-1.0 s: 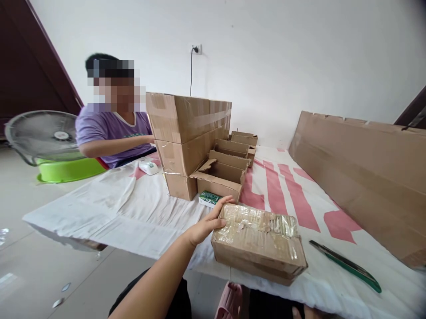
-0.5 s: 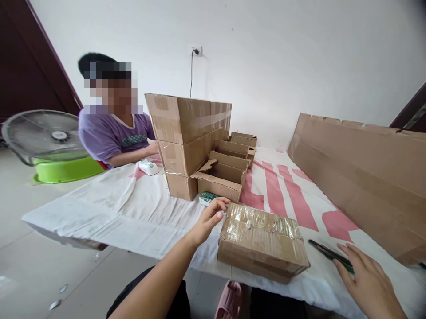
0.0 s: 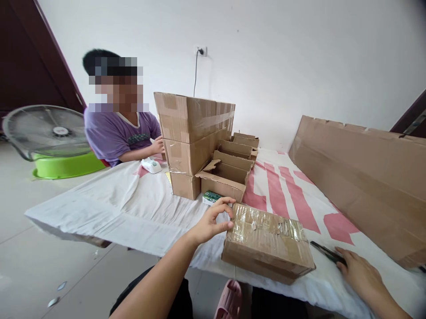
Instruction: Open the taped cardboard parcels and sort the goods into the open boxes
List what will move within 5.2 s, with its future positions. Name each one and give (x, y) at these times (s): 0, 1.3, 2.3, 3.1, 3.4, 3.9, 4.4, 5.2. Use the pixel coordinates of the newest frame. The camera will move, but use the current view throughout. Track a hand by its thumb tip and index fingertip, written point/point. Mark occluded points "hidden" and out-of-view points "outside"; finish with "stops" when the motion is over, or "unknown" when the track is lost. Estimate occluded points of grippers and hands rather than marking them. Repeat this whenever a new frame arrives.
green and black utility knife: (331, 254) (260, 203) (293, 208) (340, 220) (334, 237) (324, 256) hidden hidden
left hand: (235, 223)/(232, 220) (233, 226)/(232, 214) (235, 225)/(234, 214) (236, 223)/(234, 214) (235, 223)/(235, 215) (237, 233)/(236, 219) (237, 233)/(238, 221) (251, 259)/(248, 244)
right hand: (341, 258)/(335, 250) (270, 204)/(253, 202) (296, 208)/(279, 212) (348, 220)/(322, 220) (346, 242)/(329, 230) (324, 244)/(315, 240) (278, 230)/(276, 226) (271, 226)/(270, 231)

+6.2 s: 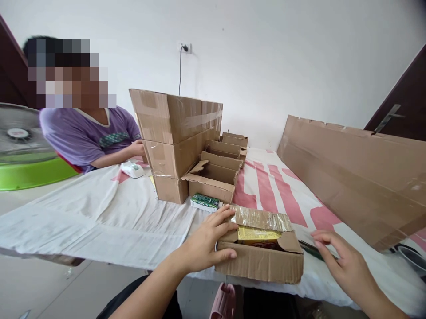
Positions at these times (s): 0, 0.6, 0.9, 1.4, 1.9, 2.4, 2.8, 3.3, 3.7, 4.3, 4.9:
right hand: (317, 241)/(314, 241) (323, 300)/(316, 294) (320, 253)/(317, 251) (257, 226)/(250, 226) (248, 223)/(250, 231) (250, 224)/(248, 228) (252, 224)/(245, 222) (249, 225)/(244, 224) (248, 224)/(245, 226) (247, 217)/(247, 224) (248, 222)/(248, 229)

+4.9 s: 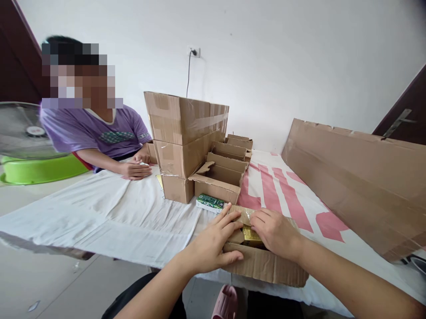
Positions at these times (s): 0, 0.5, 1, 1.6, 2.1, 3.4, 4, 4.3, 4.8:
right hand: (254, 224)/(254, 231) (258, 216)/(255, 221) (251, 246)/(241, 236) (261, 227)/(262, 215) (260, 227)/(261, 212) unknown

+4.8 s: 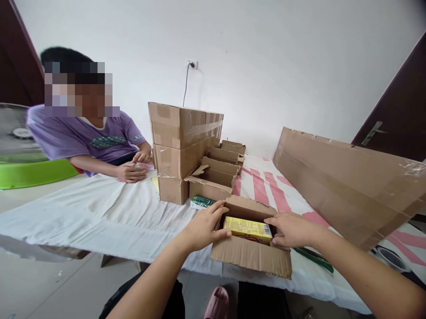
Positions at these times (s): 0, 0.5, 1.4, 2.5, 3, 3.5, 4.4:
small taped cardboard parcel: (250, 238) (252, 238) (254, 234) (250, 231) (249, 229) (251, 228) (256, 228)
left hand: (229, 232)/(229, 214) (233, 253)/(231, 214) (236, 252)/(230, 227) (239, 242)/(232, 223) (239, 243)/(233, 222) (240, 241)/(235, 211) (234, 254)/(233, 211)
right hand: (275, 243)/(264, 225) (278, 247)/(268, 231) (276, 243)/(272, 230) (275, 226)/(270, 225) (268, 241)/(272, 231) (272, 236)/(274, 227) (275, 258)/(294, 242)

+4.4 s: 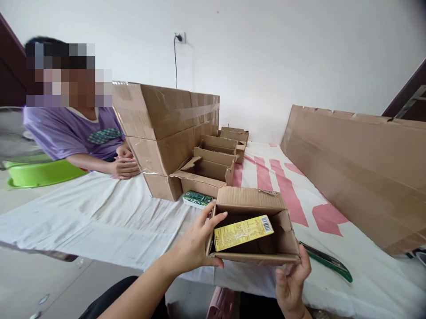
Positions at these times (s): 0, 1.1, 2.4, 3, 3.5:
small taped cardboard parcel: (254, 230) (247, 232) (250, 231) (238, 264) (238, 264)
yellow snack box: (243, 233) (237, 228) (219, 207) (210, 215) (226, 217)
left hand: (224, 266)/(224, 212) (218, 239)/(221, 223) (175, 204)/(192, 197) (170, 197)/(183, 197) (174, 204)/(189, 195)
right hand: (277, 266)/(302, 247) (260, 265)/(292, 250) (261, 254)/(290, 235) (290, 242)/(299, 223) (251, 236)/(269, 209)

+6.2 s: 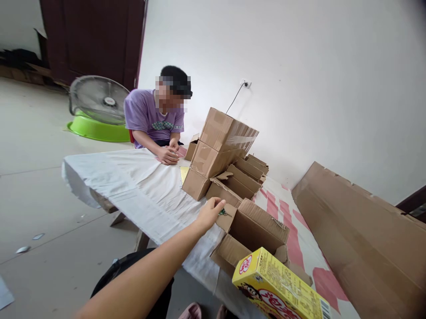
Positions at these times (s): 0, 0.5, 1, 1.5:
small taped cardboard parcel: (254, 241) (261, 250) (232, 224) (231, 219)
left hand: (227, 200)/(225, 203) (243, 235)/(245, 234) (215, 199)/(216, 193) (202, 188)/(198, 185)

